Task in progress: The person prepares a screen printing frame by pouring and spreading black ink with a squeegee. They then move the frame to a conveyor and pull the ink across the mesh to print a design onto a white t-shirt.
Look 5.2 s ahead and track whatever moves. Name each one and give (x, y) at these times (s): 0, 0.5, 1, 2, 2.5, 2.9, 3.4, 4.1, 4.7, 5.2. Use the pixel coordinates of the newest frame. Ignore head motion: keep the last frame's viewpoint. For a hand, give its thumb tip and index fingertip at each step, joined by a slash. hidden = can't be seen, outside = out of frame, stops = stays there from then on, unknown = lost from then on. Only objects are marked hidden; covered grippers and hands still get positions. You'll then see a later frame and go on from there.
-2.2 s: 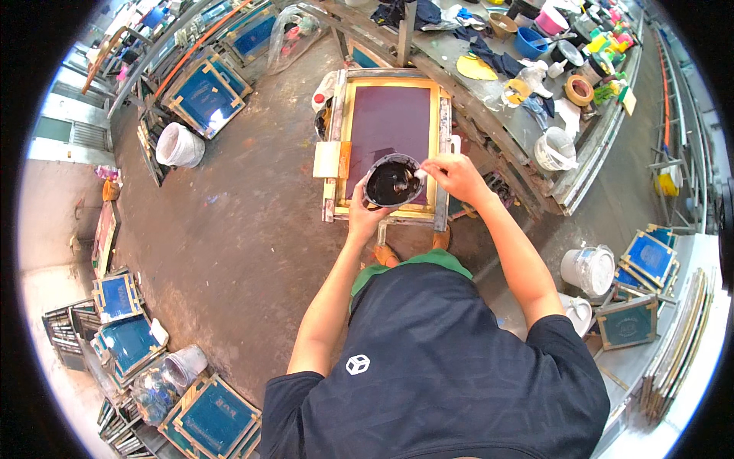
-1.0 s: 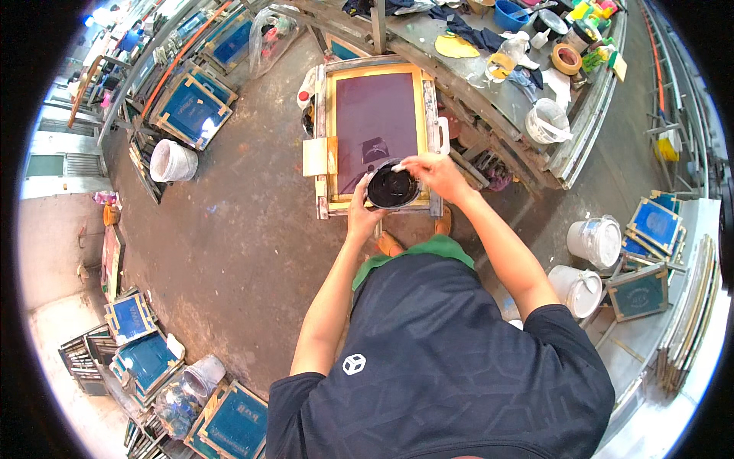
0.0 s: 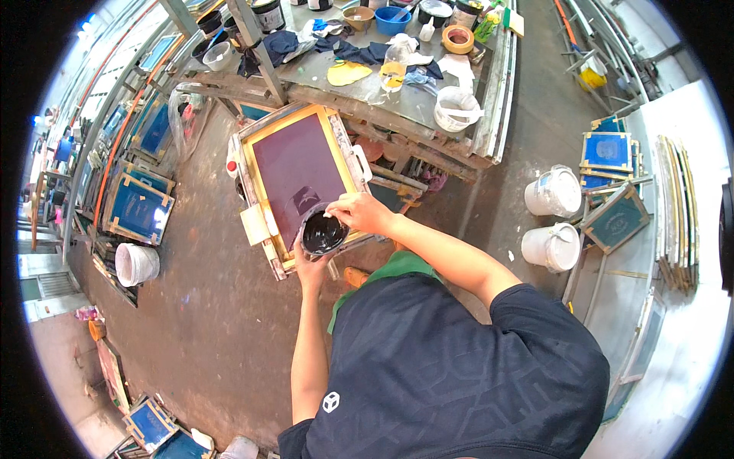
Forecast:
plastic tub of black ink: (323, 231) (318, 229) (313, 230) (325, 229) (310, 233) (306, 230) (296, 233) (314, 202) (348, 73) (345, 70)
small ink spatula: (328, 215) (318, 236) (328, 230) (343, 210) (350, 208) (341, 200) (316, 215) (322, 164) (334, 49) (340, 55)
left hand: (335, 250)/(305, 228) (331, 251)/(302, 226) (329, 250)/(299, 228) (324, 252)/(306, 224) (308, 253)/(292, 229) (302, 251)/(284, 226) (300, 254)/(270, 232) (330, 224)/(300, 209) (356, 106)/(320, 95) (256, 239)/(245, 250)
right hand: (334, 220)/(328, 216) (334, 238)/(325, 236) (342, 221)/(336, 221) (352, 207)/(348, 204) (356, 205)/(352, 203) (341, 198)/(338, 196) (319, 211)/(316, 208) (319, 163)/(321, 138) (376, 198)/(378, 183) (363, 177)/(364, 176)

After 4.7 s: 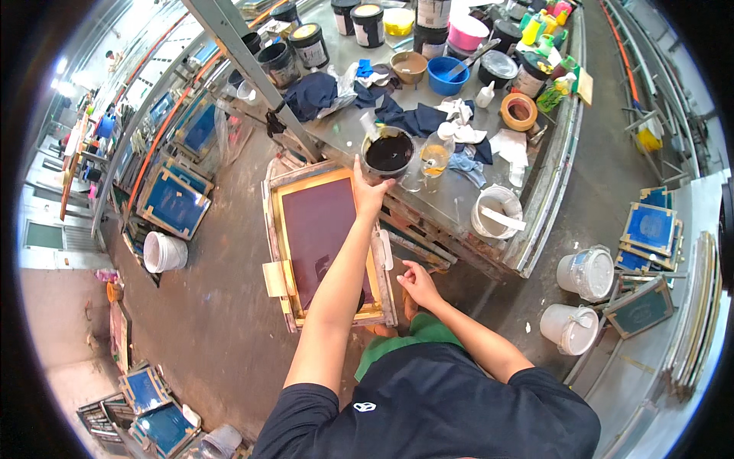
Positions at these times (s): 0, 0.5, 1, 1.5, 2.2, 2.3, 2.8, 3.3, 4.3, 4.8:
screen printing frame with purple mesh: (327, 244) (329, 253) (325, 250) (188, 270) (126, 164) (128, 154) (133, 96) (143, 80) (160, 59) (163, 57)
wooden squeegee with orange blade: (278, 279) (278, 279) (272, 293) (149, 331) (89, 223) (89, 208) (104, 126) (127, 89) (134, 79) (137, 75)
left hand: (393, 183)/(358, 160) (277, 282)/(265, 286) (276, 285)/(287, 286) (162, 320)/(175, 313) (103, 222)/(116, 212) (102, 206)/(115, 197) (112, 121)/(124, 117) (129, 85)/(141, 83) (144, 73)/(159, 72) (145, 69)/(161, 68)
right hand: (397, 277)/(404, 260) (391, 249)/(394, 244) (397, 256)/(400, 256) (255, 243)/(259, 230) (187, 108)/(188, 125) (192, 99)/(192, 115) (187, 69)/(184, 80) (183, 62)/(184, 70) (210, 63)/(209, 69) (217, 54)/(217, 60)

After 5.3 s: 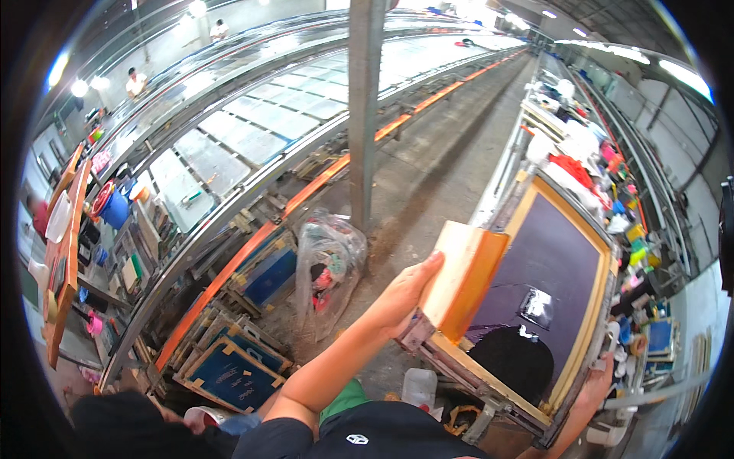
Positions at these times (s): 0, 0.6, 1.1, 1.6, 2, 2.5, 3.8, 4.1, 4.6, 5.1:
screen printing frame with purple mesh: (539, 298) (487, 185) (500, 131) (476, 86) (485, 72) (498, 64) (509, 57) (510, 55) (520, 58) (523, 56)
wooden squeegee with orange blade: (463, 279) (406, 164) (438, 112) (422, 77) (438, 63) (477, 56) (490, 50) (491, 49) (508, 51) (509, 51)
left hand: (436, 254)/(457, 267) (389, 139)/(407, 156) (432, 97)/(441, 110) (417, 68)/(423, 75) (437, 54)/(438, 63) (469, 50)/(471, 56) (487, 46)/(488, 50) (489, 46)/(490, 49) (506, 47)/(507, 51) (507, 48)/(508, 51)
right hand: (611, 350)/(602, 351) (571, 264)/(562, 267) (558, 188)/(556, 189) (520, 111)/(517, 115) (523, 91)/(519, 93) (531, 82)/(527, 84) (528, 68)/(527, 70) (527, 63)/(525, 65) (537, 68)/(536, 69) (536, 62)/(537, 63)

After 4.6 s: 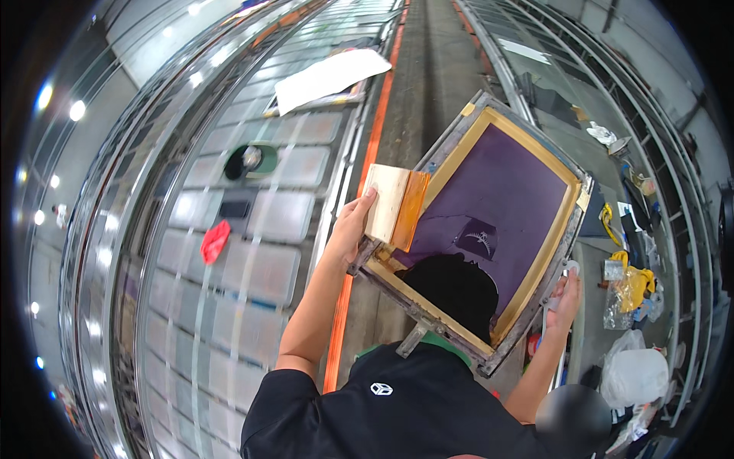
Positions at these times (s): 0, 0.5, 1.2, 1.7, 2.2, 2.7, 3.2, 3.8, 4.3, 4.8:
screen printing frame with purple mesh: (482, 229) (462, 103) (455, 40) (439, 23) (456, 12) (501, 30) (509, 44) (508, 52) stops
wooden squeegee with orange blade: (395, 207) (389, 105) (395, 36) (385, 25) (418, 12) (479, 24) (498, 35) (495, 36) (495, 32) (494, 41)
left hand: (369, 187)/(384, 198) (375, 97)/(383, 104) (393, 37)/(397, 41) (383, 20)/(382, 26) (415, 8)/(416, 12) (476, 18)/(478, 24) (496, 30)/(497, 37) (493, 32)/(493, 37) (489, 31)/(495, 32) (492, 40)/(494, 40)
right hand: (572, 267)/(568, 264) (531, 120)/(533, 117) (500, 50)/(504, 50) (468, 21)/(470, 24) (483, 20)/(486, 23) (524, 43)/(528, 46) (523, 56)/(526, 58) (517, 58)/(521, 60) stops

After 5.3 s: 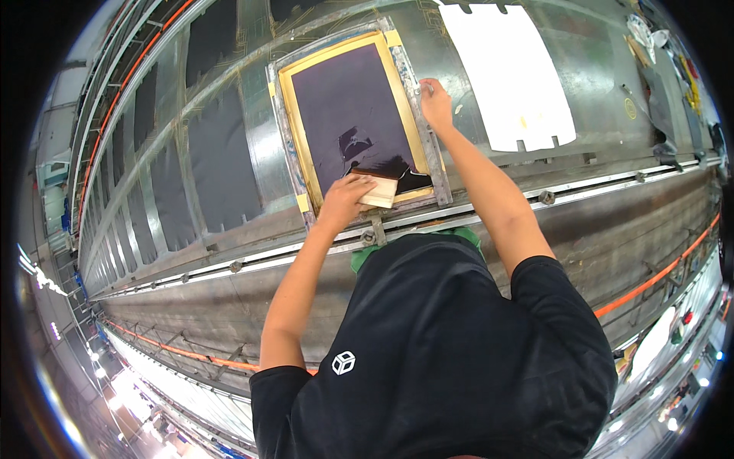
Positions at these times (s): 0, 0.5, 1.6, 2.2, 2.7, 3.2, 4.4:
screen printing frame with purple mesh: (354, 119) (352, 123) (353, 127) (353, 125) (353, 126) (353, 125) (240, 166)
wooden squeegee with orange blade: (373, 189) (366, 170) (355, 141) (359, 154) (365, 167) (367, 177) (257, 230)
left hand: (361, 198)/(373, 181) (356, 180)/(356, 164) (341, 156)/(350, 140) (344, 167)/(353, 150) (350, 178)/(360, 162) (355, 191)/(364, 174) (248, 244)/(251, 224)
right hand: (424, 85)/(422, 83) (424, 85)/(423, 82) (427, 89)/(426, 87) (428, 89)/(426, 88) (428, 90)/(427, 89) (424, 88)/(423, 85) (280, 137)/(279, 133)

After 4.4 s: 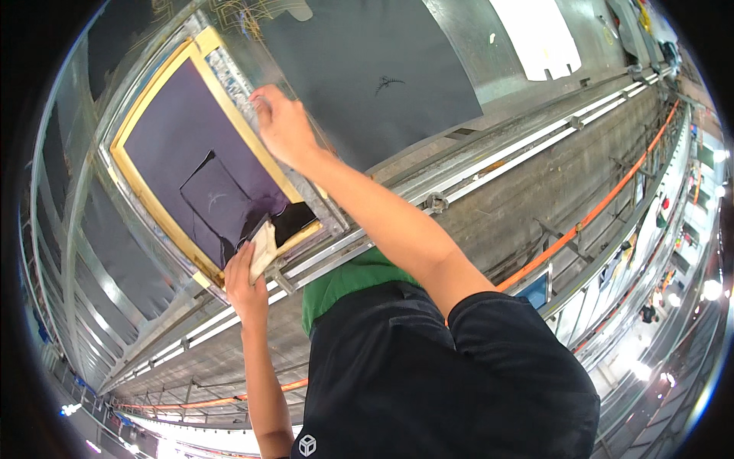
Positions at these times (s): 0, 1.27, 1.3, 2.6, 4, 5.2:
screen printing frame with purple mesh: (206, 166) (210, 179) (211, 178) (207, 179) (140, 261) (148, 250)
wooden squeegee with orange blade: (260, 248) (235, 252) (239, 254) (200, 182) (182, 306) (139, 256)
left hand: (255, 273)/(250, 243) (235, 270)/(227, 247) (239, 273)/(232, 250) (193, 198)/(195, 182) (184, 316)/(175, 304) (139, 268)/(137, 256)
right hand: (260, 102)/(256, 97) (263, 105)/(260, 98) (263, 104)/(261, 97) (264, 107)/(264, 101) (159, 207)/(161, 201) (161, 206)/(163, 200)

